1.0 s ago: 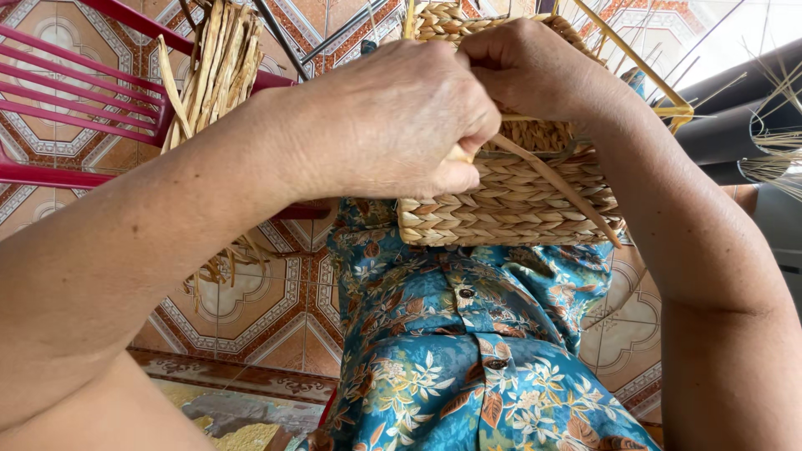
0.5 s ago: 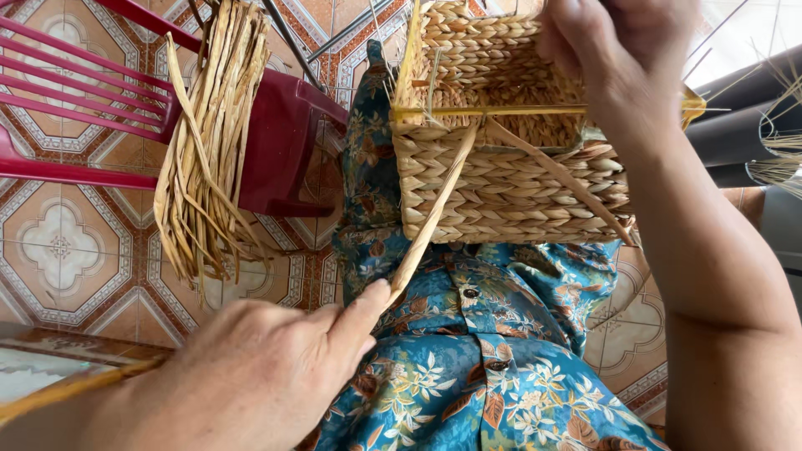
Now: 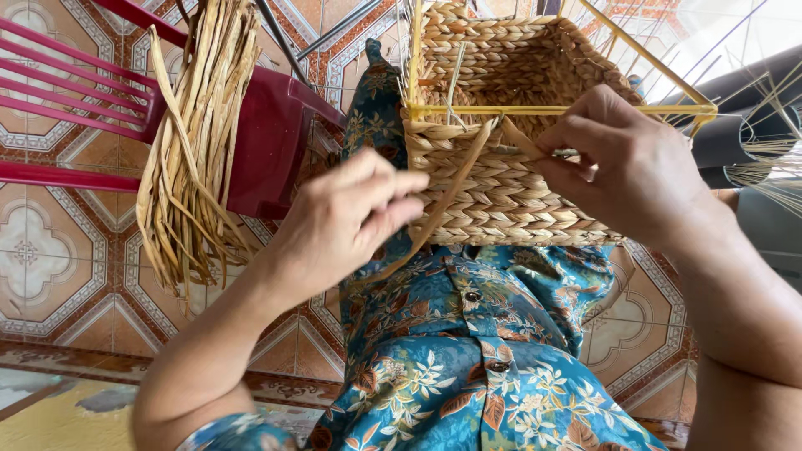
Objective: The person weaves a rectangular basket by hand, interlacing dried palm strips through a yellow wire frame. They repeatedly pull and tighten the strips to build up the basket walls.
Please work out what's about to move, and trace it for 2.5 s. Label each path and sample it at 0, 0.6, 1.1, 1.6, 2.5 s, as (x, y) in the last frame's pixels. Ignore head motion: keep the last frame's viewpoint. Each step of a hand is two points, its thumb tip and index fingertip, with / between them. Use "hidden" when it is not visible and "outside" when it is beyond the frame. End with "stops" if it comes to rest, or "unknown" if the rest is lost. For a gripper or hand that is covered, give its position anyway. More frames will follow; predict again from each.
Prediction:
long dried palm strip: (429, 228) (429, 228) (429, 228) (487, 156) (374, 130)
shorter dried palm strip: (531, 149) (437, 241) (357, 140) (376, 147) (339, 99)
left hand: (416, 213)/(420, 185) (487, 163)/(484, 141) (431, 140)/(413, 120) (473, 191)/(449, 165) (470, 123)/(482, 98)
right hand: (533, 170)/(540, 149) (504, 123)/(507, 106) (492, 129)/(499, 115) (516, 92)/(529, 79) (488, 123)/(496, 113)

